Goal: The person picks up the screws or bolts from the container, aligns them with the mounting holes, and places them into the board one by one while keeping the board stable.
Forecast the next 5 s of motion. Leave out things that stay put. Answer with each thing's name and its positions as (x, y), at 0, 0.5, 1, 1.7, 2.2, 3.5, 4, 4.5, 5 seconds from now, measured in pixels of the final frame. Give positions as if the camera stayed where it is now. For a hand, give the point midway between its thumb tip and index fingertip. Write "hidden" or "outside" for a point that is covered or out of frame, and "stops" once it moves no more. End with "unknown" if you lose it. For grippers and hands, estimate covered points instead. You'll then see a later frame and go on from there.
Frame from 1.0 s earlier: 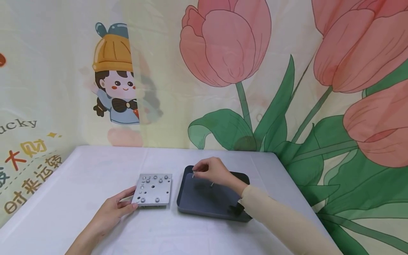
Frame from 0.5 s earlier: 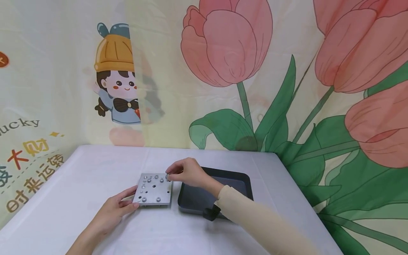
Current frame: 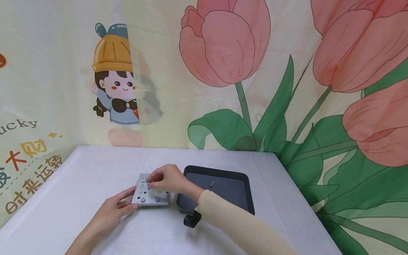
small silver screw: (149, 187) (141, 192) (138, 195) stops
small silver screw: (212, 183) (212, 183) (212, 183) (212, 183) (212, 183) hidden hidden (206, 179) (188, 173)
right hand: (146, 185) (138, 191) (135, 194) (135, 197) (156, 187) (209, 185) (209, 186) (203, 180) (186, 174)

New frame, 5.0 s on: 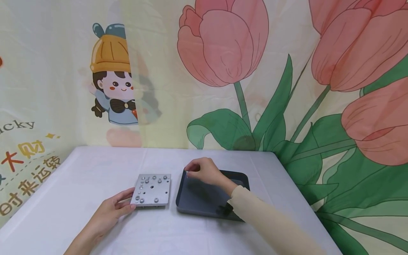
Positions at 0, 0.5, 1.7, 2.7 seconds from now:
small silver screw: (187, 174) (168, 174) (145, 186) (143, 191)
right hand: (185, 174) (165, 174) (142, 186) (139, 192)

